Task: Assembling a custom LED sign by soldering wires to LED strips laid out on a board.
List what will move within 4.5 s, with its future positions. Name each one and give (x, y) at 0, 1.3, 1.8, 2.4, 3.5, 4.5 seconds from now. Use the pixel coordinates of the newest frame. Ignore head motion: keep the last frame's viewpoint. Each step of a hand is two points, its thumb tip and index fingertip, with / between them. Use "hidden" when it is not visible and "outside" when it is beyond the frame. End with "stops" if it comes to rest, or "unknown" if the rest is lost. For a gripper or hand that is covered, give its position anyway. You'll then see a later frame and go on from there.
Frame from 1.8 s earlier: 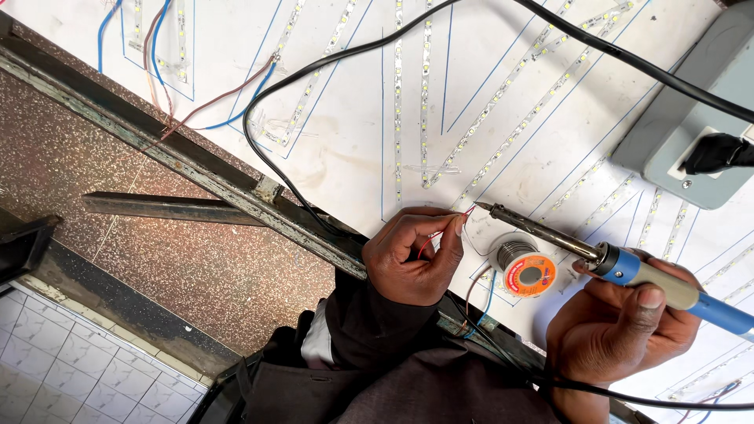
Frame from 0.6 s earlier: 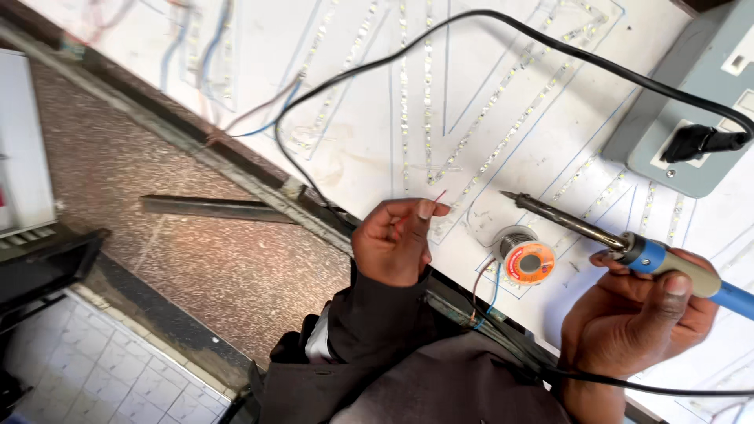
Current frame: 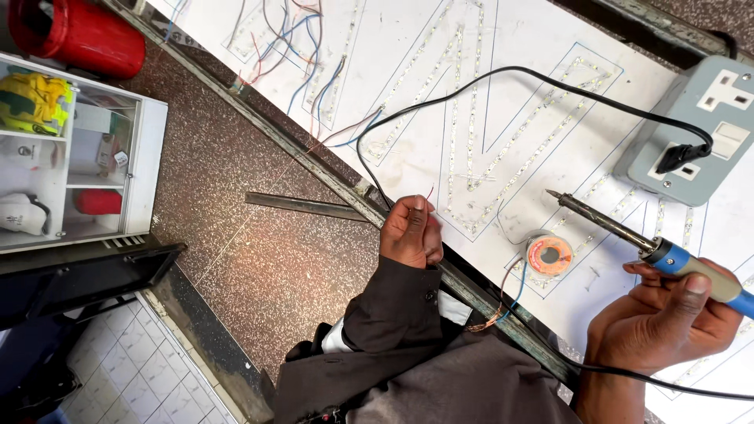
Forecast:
blue and grey soldering iron: (672, 258) (660, 252) (653, 257) (640, 255) (626, 249) (617, 246)
short red wire: (429, 194) (466, 190) (492, 183) hidden (454, 177) (452, 179)
left hand: (420, 202)/(429, 214) (447, 190)/(450, 177) (460, 190)/(475, 190) (471, 185)/(476, 178) (488, 198)/(491, 193) (492, 196)/(490, 196)
right hand: (702, 282)/(687, 276) (678, 270)/(641, 284) (670, 269)/(658, 264) (658, 267)/(646, 269) (638, 262)/(647, 256) (628, 258)/(643, 255)

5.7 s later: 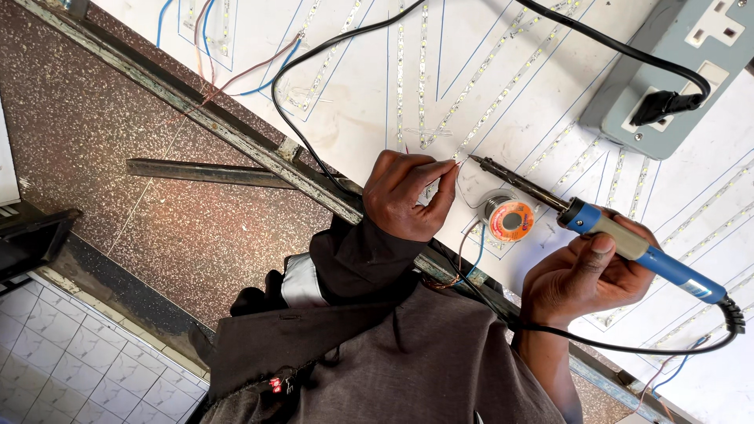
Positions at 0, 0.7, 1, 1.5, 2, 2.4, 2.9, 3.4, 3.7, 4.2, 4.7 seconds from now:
blue and grey soldering iron: (591, 221) (581, 223) (588, 221) (582, 224) (582, 228) (587, 231) (587, 235) (593, 236) stops
short red wire: (406, 148) hidden hidden hidden (398, 150) (390, 153) (388, 156) hidden hidden hidden hidden
left hand: (452, 166)/(451, 164) (451, 165)/(451, 164) (451, 165)/(451, 163) (449, 164)/(449, 164) (449, 167)/(448, 169) (450, 169)/(450, 172) (451, 169)/(451, 172) (456, 169)/(456, 176) stops
right hand: (606, 244)/(619, 227) (596, 245)/(612, 230) (604, 246)/(619, 229) (598, 245)/(614, 230) (599, 252)/(612, 236) (604, 257)/(616, 241) (602, 260)/(616, 243) (609, 262)/(620, 243) stops

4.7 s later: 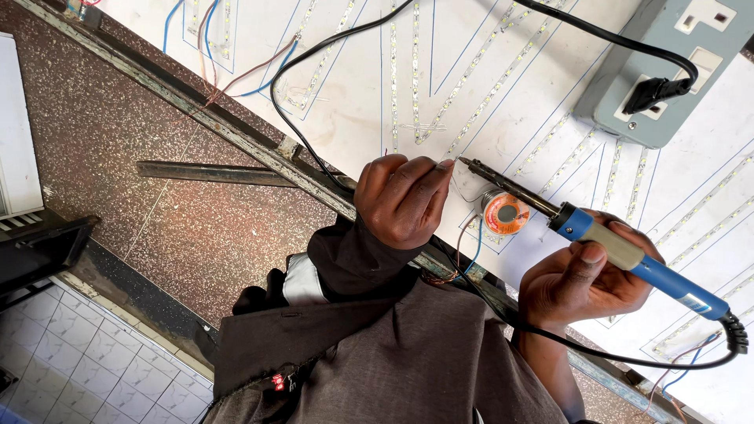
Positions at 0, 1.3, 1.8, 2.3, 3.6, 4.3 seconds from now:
blue and grey soldering iron: (586, 228) (593, 233) (595, 231) (607, 229) (614, 230) (606, 233)
short red wire: hidden hidden (436, 223) (437, 228) (434, 222) (422, 195)
left hand: (449, 160)/(446, 168) (447, 157)/(443, 155) (446, 167)/(443, 160) (452, 172)/(458, 174) (458, 178)/(465, 185) (450, 177)/(447, 177)
right hand: (599, 252)/(615, 236) (606, 259)/(621, 245) (608, 258)/(623, 237) (628, 249)/(632, 228) (636, 254)/(639, 232) (629, 258)/(630, 233)

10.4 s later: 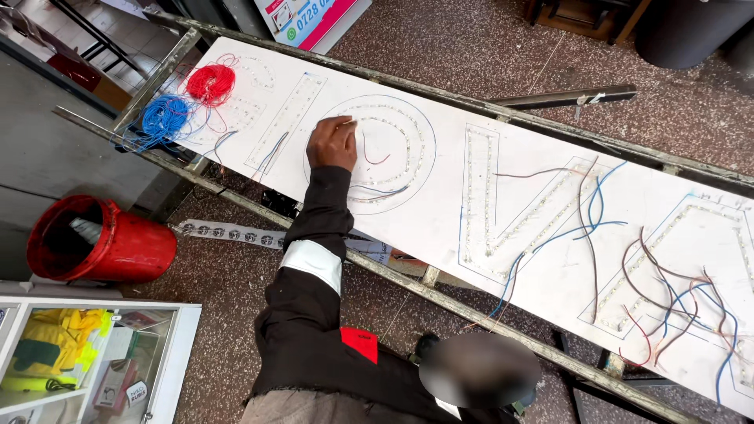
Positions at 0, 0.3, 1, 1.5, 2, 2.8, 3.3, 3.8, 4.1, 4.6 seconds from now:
short blue wire: hidden (412, 136) hidden hidden outside outside outside outside outside outside
left hand: (349, 125)/(354, 125) (393, 154)/(393, 156) outside outside outside outside outside outside outside outside

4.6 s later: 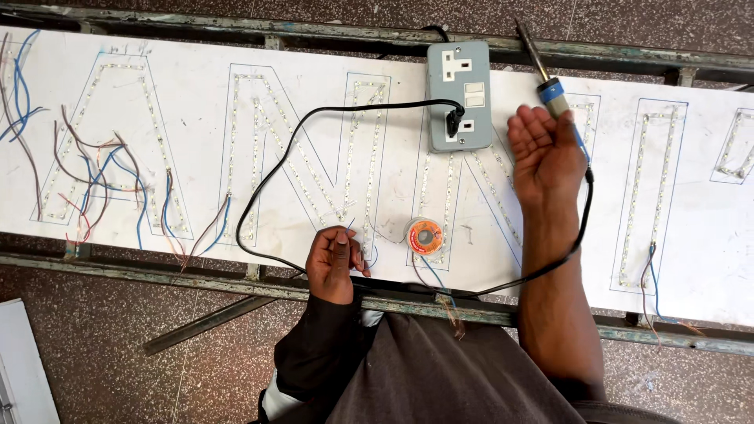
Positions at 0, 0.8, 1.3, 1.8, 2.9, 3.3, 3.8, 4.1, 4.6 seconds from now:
blue and grey soldering iron: (554, 97) (538, 102) stops
short blue wire: (375, 252) (388, 254) (388, 271) hidden (398, 264) (401, 261) (372, 293) (371, 287) (364, 258)
left hand: (340, 235)/(352, 235) (385, 267)/(388, 257) (383, 278)/(387, 270) (388, 282)/(400, 270) (389, 275)/(398, 263) (386, 273)/(396, 263) (353, 275)/(360, 264) (353, 270)/(362, 263) (356, 281)/(368, 277)
right hand: (566, 118)/(537, 115) (528, 287)/(532, 269) (397, 266)/(396, 266) (396, 273)/(399, 276) (408, 256)/(400, 263) (424, 248)/(418, 256) (449, 226)/(448, 243) (382, 294)/(381, 285) (381, 278)/(376, 251)

